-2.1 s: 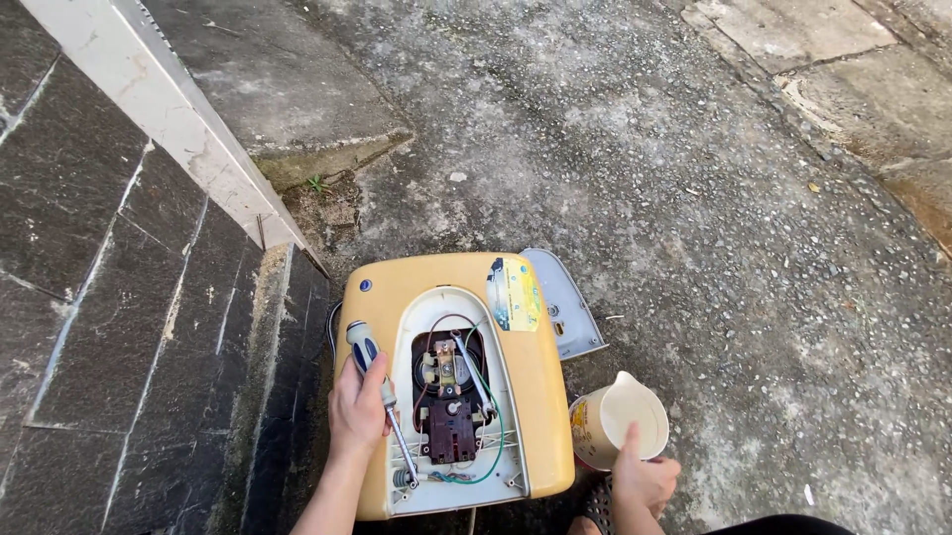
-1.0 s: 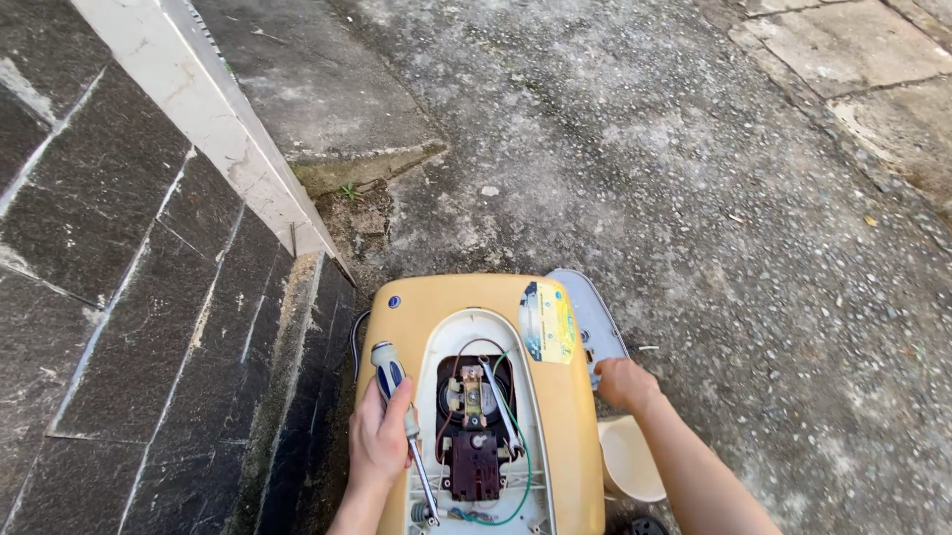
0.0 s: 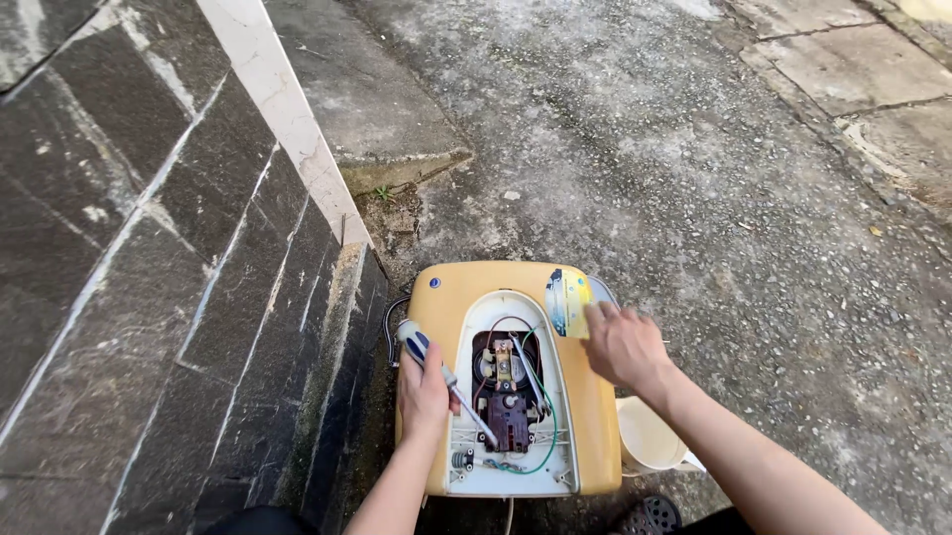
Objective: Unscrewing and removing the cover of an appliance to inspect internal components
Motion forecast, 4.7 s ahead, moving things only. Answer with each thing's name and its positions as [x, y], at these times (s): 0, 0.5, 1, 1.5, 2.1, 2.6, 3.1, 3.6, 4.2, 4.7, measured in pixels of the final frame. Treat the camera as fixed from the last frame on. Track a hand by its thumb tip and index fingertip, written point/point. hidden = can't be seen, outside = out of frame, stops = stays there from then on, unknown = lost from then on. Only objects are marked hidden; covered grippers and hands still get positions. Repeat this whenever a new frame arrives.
blue and grey screwdriver: [437, 372] [464, 368] [473, 411] [482, 449] [479, 443] [479, 437] [478, 430] [478, 424] [481, 386] [479, 391]
left hand: [431, 345]/[429, 348] [494, 382]/[475, 342] [472, 449]/[499, 418] [470, 466]/[489, 452] [470, 458]/[490, 446] [507, 417]/[468, 402] [479, 420]/[468, 413] [481, 447]/[483, 426] [502, 423]/[458, 407] [492, 422]/[458, 413]
right hand: [579, 340]/[594, 323] [498, 419]/[504, 417] [478, 441]/[494, 443] [479, 439]/[493, 441] [481, 434]/[490, 437] [476, 434]/[502, 437] [451, 462]/[464, 423] [456, 452]/[470, 427] [465, 443]/[475, 357] [466, 443]/[469, 359]

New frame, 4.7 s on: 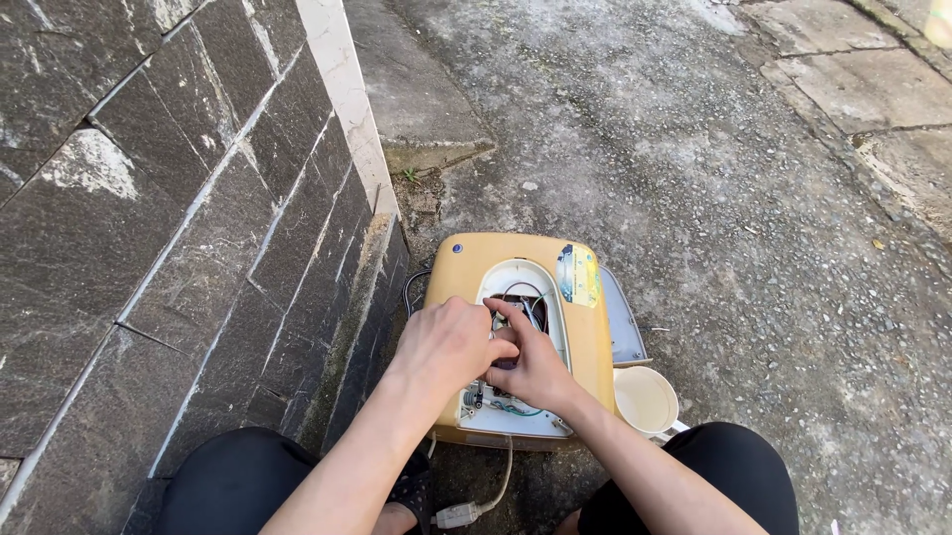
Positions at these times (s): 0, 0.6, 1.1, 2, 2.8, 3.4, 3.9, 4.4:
blue and grey screwdriver: [497, 322] [492, 341] [487, 358] [493, 344] [485, 359] [488, 341] [479, 358] [479, 342]
left hand: [507, 346]/[478, 342] [495, 374]/[511, 351] [491, 370]/[499, 355] [493, 359]/[498, 356] [483, 355]/[502, 361] [498, 359]/[502, 341] [479, 349]/[482, 354] [479, 358]/[497, 336]
right hand: [480, 377]/[486, 306] [479, 377]/[464, 352] [484, 380]/[476, 338] [482, 375]/[482, 305] [483, 385]/[473, 330] [467, 386]/[477, 339] [480, 382]/[476, 368] [477, 393]/[484, 389]

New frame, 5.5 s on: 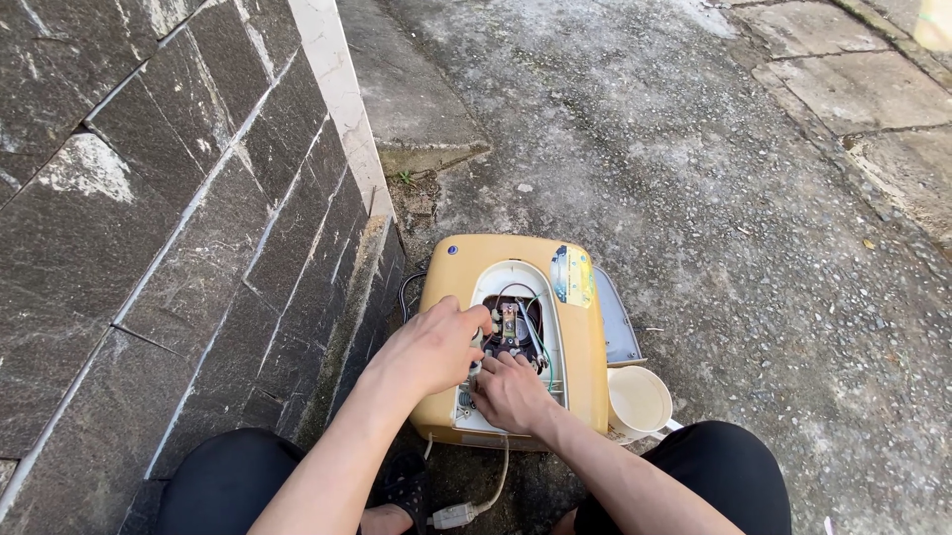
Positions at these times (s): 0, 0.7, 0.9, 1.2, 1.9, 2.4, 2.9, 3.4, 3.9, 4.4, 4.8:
left hand: [477, 354]/[483, 338] [463, 352]/[473, 336] [469, 349]/[469, 332] [490, 343]/[464, 337] [482, 356]/[482, 341] [510, 356]/[467, 335] [496, 339]/[474, 347] [484, 365]/[479, 364] [484, 378]/[507, 374] [511, 341]/[480, 334] [494, 351]/[491, 334]

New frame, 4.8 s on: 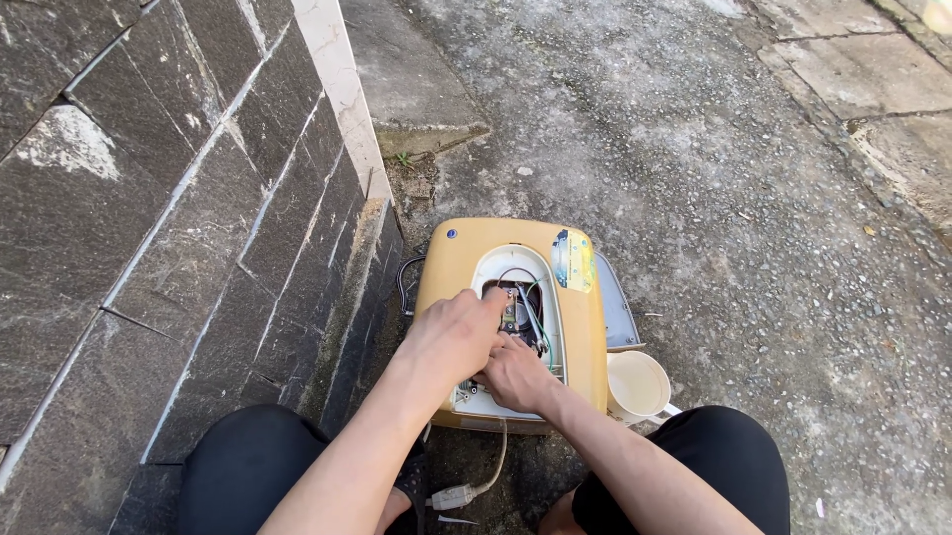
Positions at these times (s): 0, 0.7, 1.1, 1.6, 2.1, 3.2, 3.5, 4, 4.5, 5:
blue and grey screwdriver: hidden hidden hidden hidden hidden [478, 319] [474, 349] hidden hidden hidden
left hand: [494, 337]/[492, 320] [502, 338]/[491, 323] [527, 337]/[498, 305] [523, 325]/[490, 318] [496, 354]/[515, 340] [518, 325]/[463, 309] [497, 305]/[466, 313] [509, 333]/[480, 318] [484, 352]/[504, 330] [493, 332]/[470, 319]

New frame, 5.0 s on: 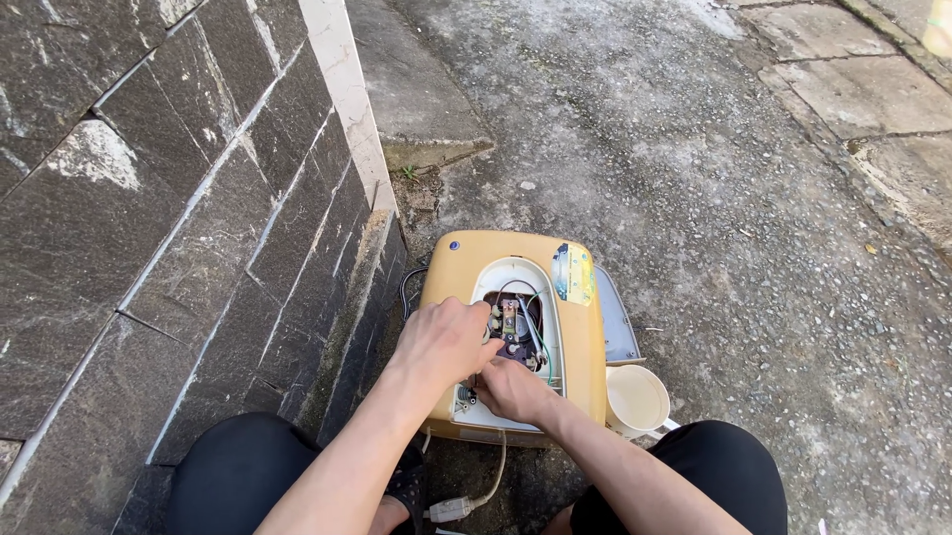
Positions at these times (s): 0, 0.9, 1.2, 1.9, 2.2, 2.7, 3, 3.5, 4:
blue and grey screwdriver: hidden [469, 329] [467, 321] [484, 369] [480, 374] [493, 366] [500, 362] [497, 353] [494, 343]
left hand: [495, 342]/[473, 329] [470, 350]/[471, 326] [470, 352]/[474, 320] [469, 389]/[486, 372] [459, 391]/[484, 378] [480, 390]/[496, 367] [501, 377]/[484, 352] [494, 373]/[507, 347] [520, 358]/[503, 331]
right hand: [481, 392]/[484, 381] [467, 372]/[474, 373] [461, 382]/[469, 385] [478, 394]/[492, 397] [468, 396]/[475, 394] [475, 394]/[494, 393] [488, 390]/[506, 382] [486, 371]/[499, 377] [480, 378]/[491, 362]

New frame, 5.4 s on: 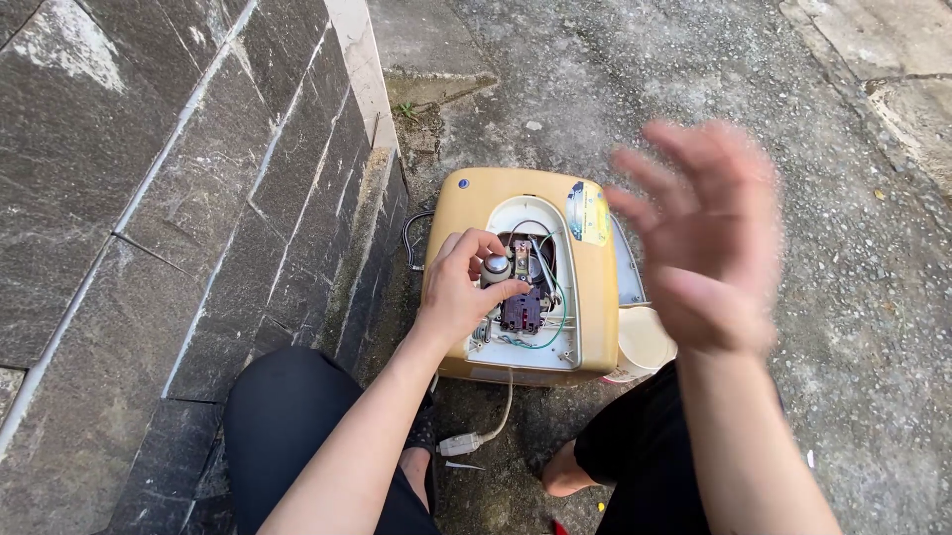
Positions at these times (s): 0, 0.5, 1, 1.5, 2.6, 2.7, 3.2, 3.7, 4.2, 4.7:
right hand: [658, 276]/[709, 133] [680, 465]/[743, 339] [699, 495]/[774, 356] [514, 293]/[530, 227] [526, 296]/[562, 187] [625, 312]/[678, 108] outside outside outside unknown

